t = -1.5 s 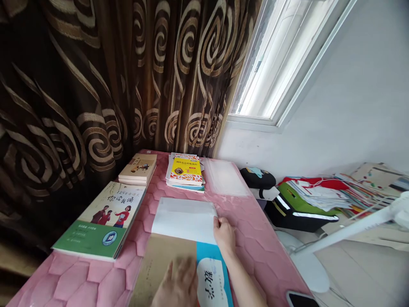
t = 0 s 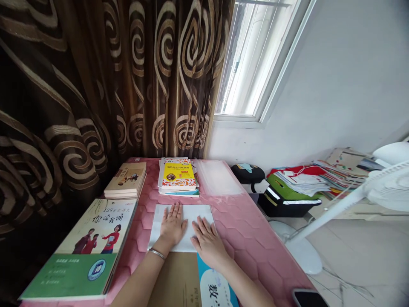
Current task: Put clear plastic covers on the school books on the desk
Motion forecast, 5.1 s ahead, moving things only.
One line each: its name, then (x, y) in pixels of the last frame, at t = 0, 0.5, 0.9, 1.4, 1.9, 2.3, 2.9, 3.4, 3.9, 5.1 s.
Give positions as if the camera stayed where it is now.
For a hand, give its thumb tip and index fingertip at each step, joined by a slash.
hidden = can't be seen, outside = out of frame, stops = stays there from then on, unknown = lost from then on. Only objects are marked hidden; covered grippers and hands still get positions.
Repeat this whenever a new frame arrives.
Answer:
right hand: (191, 236)/(192, 222) (183, 215)/(189, 205) (197, 215)/(203, 205) (197, 216)/(203, 205) (178, 215)/(183, 206) (200, 216)/(206, 206) (183, 216)/(187, 207) (198, 216)/(205, 206) (191, 216)/(196, 208) (155, 206)/(161, 205)

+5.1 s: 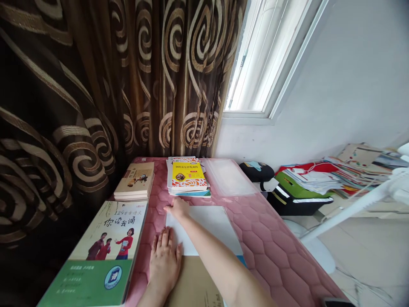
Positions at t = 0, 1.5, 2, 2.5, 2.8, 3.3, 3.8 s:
left hand: (176, 245)/(173, 230) (191, 240)/(192, 227) (233, 239)/(226, 224) (233, 240)/(226, 223) (234, 240)/(227, 224) (234, 240)/(226, 223) (211, 229)/(209, 214)
right hand: (166, 207)/(171, 206) (225, 232)/(222, 224) (222, 210)/(226, 211) (224, 219)/(228, 217) (221, 206)/(224, 209) (222, 208)/(224, 211) (216, 218)/(213, 207)

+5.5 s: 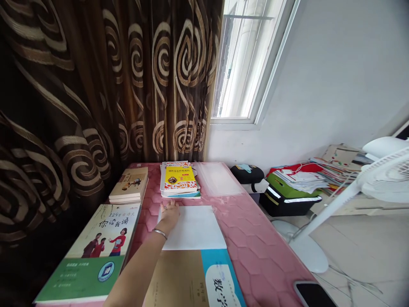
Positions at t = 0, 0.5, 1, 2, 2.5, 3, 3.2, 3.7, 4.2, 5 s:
blue math textbook: (190, 253) (188, 253) (189, 242) (205, 245) (207, 238) (206, 245) (205, 246) (205, 244) (197, 243) (195, 243)
clear plastic book cover: (189, 225) (177, 230) (156, 243) (177, 243) (207, 238) (206, 245) (205, 246) (205, 244) (197, 243) (195, 243)
left hand: (177, 212)/(178, 206) (161, 211)/(161, 208) (134, 243)/(128, 252) (171, 222)/(177, 213) (205, 231)/(198, 214) (219, 244)/(209, 225) (216, 245)/(208, 226) (180, 240)/(182, 228) (171, 232)/(174, 222) (204, 235)/(201, 219)

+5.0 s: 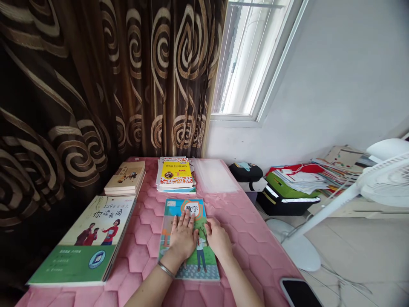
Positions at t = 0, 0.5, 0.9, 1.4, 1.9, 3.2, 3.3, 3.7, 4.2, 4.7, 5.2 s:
left hand: (195, 230)/(193, 214) (194, 214)/(191, 202) (179, 222)/(178, 209) (179, 263)/(187, 241) stops
right hand: (208, 224)/(205, 220) (208, 228)/(201, 218) (208, 227)/(201, 217) (199, 239)/(193, 226) (194, 265)/(193, 241) (194, 258)/(194, 239) (184, 247)/(182, 231) (186, 213)/(186, 203) (165, 212)/(166, 202) (206, 228)/(206, 219) (202, 228)/(205, 237)

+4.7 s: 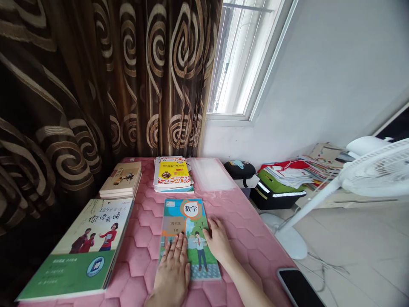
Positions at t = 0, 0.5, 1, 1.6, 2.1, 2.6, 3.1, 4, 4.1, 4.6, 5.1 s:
blue math textbook: (187, 236) (187, 236) (194, 212) (185, 238) (185, 244) stops
clear plastic book cover: (187, 236) (187, 235) (195, 211) (186, 237) (185, 242) (183, 240) (175, 189) (179, 198) stops
left hand: (182, 261)/(188, 239) (183, 261)/(188, 239) (180, 253)/(182, 233) (138, 237)/(145, 230) (150, 223)/(157, 219) (157, 221)/(160, 217) (153, 221)/(152, 213) (155, 224)/(157, 216) (155, 224)/(157, 217) (179, 258)/(179, 242) (167, 244)/(168, 252)
right hand: (206, 226)/(205, 217) (202, 227)/(206, 236) (202, 208)/(198, 202) (199, 263)/(183, 255) (196, 275)/(189, 261) (201, 263)/(198, 271) (190, 172)/(188, 175) (191, 263)/(182, 237) (201, 281)/(190, 253) (201, 273)/(193, 259) (204, 241)/(203, 252)

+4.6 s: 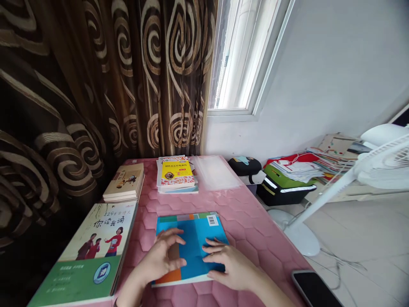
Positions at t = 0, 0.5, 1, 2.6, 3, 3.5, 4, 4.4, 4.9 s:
blue math textbook: (192, 246) (193, 248) (194, 249) (192, 238) (193, 243) stops
left hand: (185, 263)/(185, 246) (173, 248)/(175, 256) (166, 228)/(166, 231) (161, 186)/(161, 187) (162, 201)/(161, 201) (161, 212)/(159, 202) (163, 214)/(162, 205) stops
right hand: (210, 277)/(201, 263) (212, 244)/(211, 255) (189, 249)/(181, 238) (176, 220)/(172, 208) (174, 231)/(171, 217) (174, 232)/(172, 217) (174, 232)/(170, 220) (196, 214)/(192, 210) (211, 205)/(214, 201)

